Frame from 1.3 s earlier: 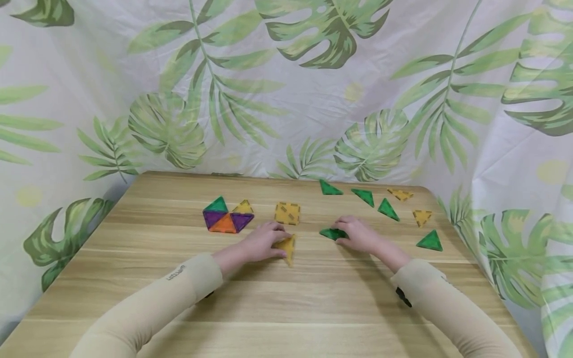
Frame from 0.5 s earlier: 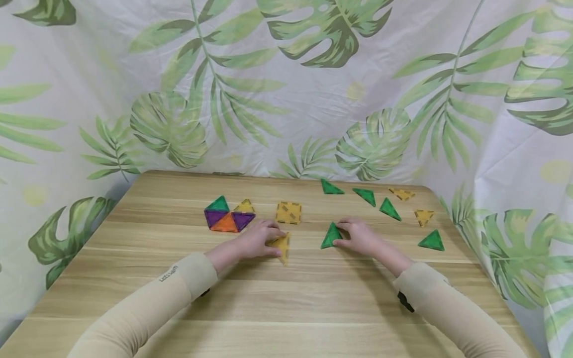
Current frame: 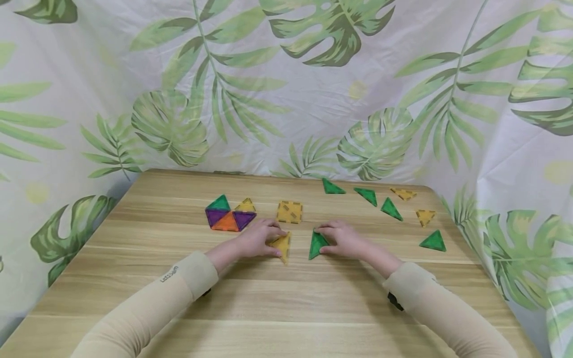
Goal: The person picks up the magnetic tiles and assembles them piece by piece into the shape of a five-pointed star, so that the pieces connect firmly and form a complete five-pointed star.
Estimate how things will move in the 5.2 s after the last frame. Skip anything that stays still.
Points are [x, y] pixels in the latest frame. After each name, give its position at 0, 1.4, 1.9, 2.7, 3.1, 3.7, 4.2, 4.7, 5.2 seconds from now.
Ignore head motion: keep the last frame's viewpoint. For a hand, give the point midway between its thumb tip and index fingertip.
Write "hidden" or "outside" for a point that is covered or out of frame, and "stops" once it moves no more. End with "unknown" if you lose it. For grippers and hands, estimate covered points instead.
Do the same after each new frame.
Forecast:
yellow triangular magnetic tile: [284, 246] [280, 246] [275, 243] [266, 241] [265, 240] [266, 240] hidden hidden hidden
green triangular magnetic tile: [318, 245] [295, 248] [291, 247] [280, 245] [280, 245] stops
green triangular magnetic tile: [331, 188] [331, 188] [330, 187] [330, 198] [328, 210] [319, 232] [317, 236] stops
green triangular magnetic tile: [368, 195] [368, 195] [368, 195] [368, 195] [368, 195] [368, 195] [368, 195] [367, 194] [361, 206]
left hand: [275, 242] [272, 242] [267, 240] [258, 236] [258, 236] [259, 236] [286, 242] [292, 248] [289, 248]
right hand: [306, 239] [311, 209] [320, 199] [322, 208] [322, 220] [312, 244] [329, 223] [355, 205] [348, 215]

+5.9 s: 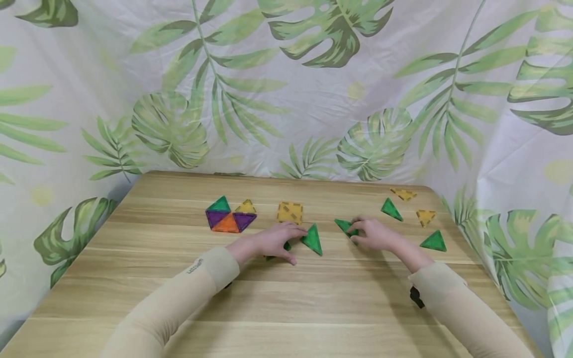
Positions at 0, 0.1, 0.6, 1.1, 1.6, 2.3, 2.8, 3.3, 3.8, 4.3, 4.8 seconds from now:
green triangular magnetic tile: [312, 239] [312, 239] [312, 239] [312, 240] [312, 241] [310, 251] stops
green triangular magnetic tile: [346, 227] [348, 228] [339, 235] [326, 239] [325, 239] [323, 249] stops
green triangular magnetic tile: [390, 209] [390, 209] [390, 209] [390, 209] [390, 209] [389, 208] [371, 210] [346, 215] [324, 214] stops
right hand: [337, 233] [337, 231] [327, 237] [314, 240] [327, 230] [375, 213] [358, 217] [333, 222] [314, 222] [336, 208] [376, 201]

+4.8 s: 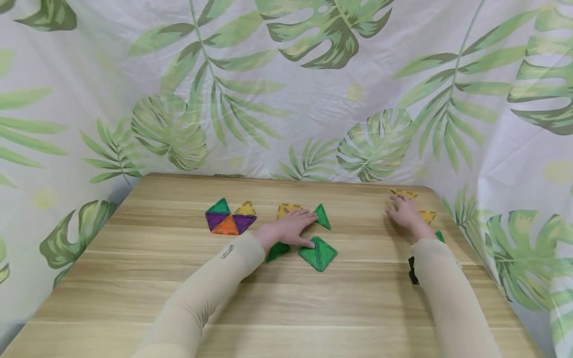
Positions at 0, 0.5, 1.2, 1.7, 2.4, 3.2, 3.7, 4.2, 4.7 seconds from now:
yellow triangular magnetic tile: [405, 194] [405, 195] [392, 202] [388, 205] [377, 212] [364, 214] [346, 213] [332, 213] [332, 214]
right hand: [376, 202] [383, 204] [381, 211] [376, 207] [363, 213] [349, 211] [331, 210] [318, 210] [335, 202]

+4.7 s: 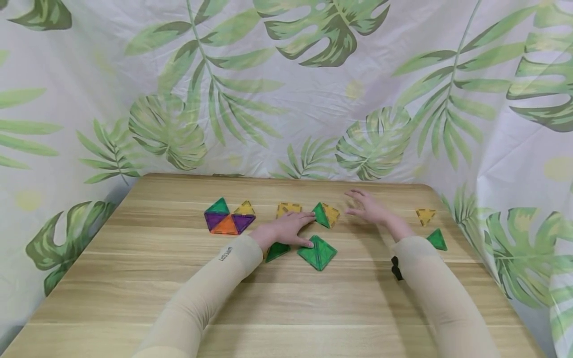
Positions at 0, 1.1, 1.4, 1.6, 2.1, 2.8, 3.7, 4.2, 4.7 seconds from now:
yellow triangular magnetic tile: [425, 215] [423, 217] [407, 217] [396, 219] [373, 227] [351, 238] [350, 239] [348, 239] hidden
green triangular magnetic tile: [437, 240] [437, 240] [437, 240] [437, 240] [437, 240] [437, 240] [432, 238] [430, 239] [417, 238]
right hand: [335, 201] [405, 222] [392, 225] [383, 226] [362, 235] [344, 246] [406, 234] [410, 237] [394, 236]

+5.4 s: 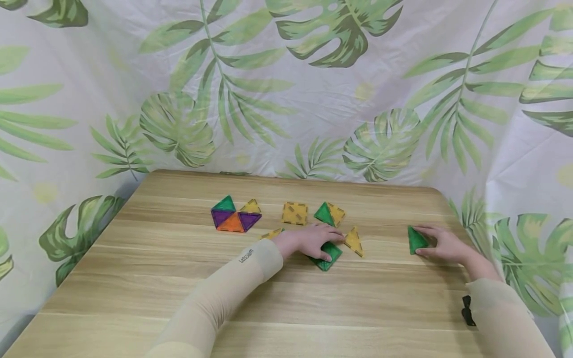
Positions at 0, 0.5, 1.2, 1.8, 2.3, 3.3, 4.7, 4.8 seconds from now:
green triangular magnetic tile: [416, 241] [397, 239] [371, 239] stops
right hand: [402, 238] [384, 236] [358, 237] [352, 235] [325, 220] [249, 214] stops

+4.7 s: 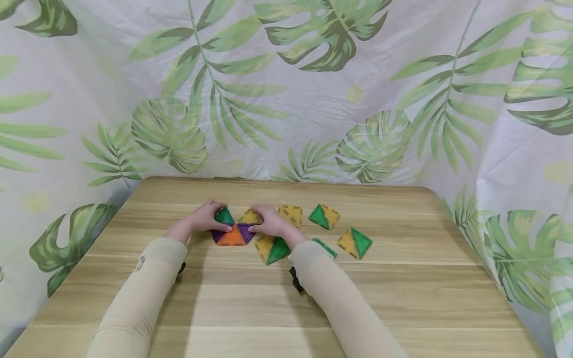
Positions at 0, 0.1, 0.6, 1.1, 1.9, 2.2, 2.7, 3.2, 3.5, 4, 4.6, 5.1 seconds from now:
yellow triangular magnetic tile: [264, 247] [264, 247] [264, 247] [264, 247] [264, 247] [264, 247] [264, 247] [264, 247] [264, 247] [264, 247] [275, 246] [285, 236]
green triangular magnetic tile: [278, 250] [278, 250] [278, 250] [278, 250] [278, 250] [278, 250] [278, 250] [278, 250] [278, 250] [278, 250] [283, 252] [293, 249]
multicolored five-triangle magnetic tile assembly: [235, 228] [235, 228] [236, 228] [234, 230] [230, 230] [230, 233] [228, 236] [229, 238] [229, 239] [230, 242] [231, 244] [243, 248]
left hand: [221, 215] [221, 215] [221, 215] [217, 211] [210, 208] [215, 212] [219, 216] [222, 217] [224, 219] [223, 228] [223, 233] [234, 240]
right hand: [241, 216] [241, 216] [238, 217] [242, 212] [239, 212] [237, 214] [233, 218] [232, 220] [237, 222] [259, 242] [267, 245] [279, 231]

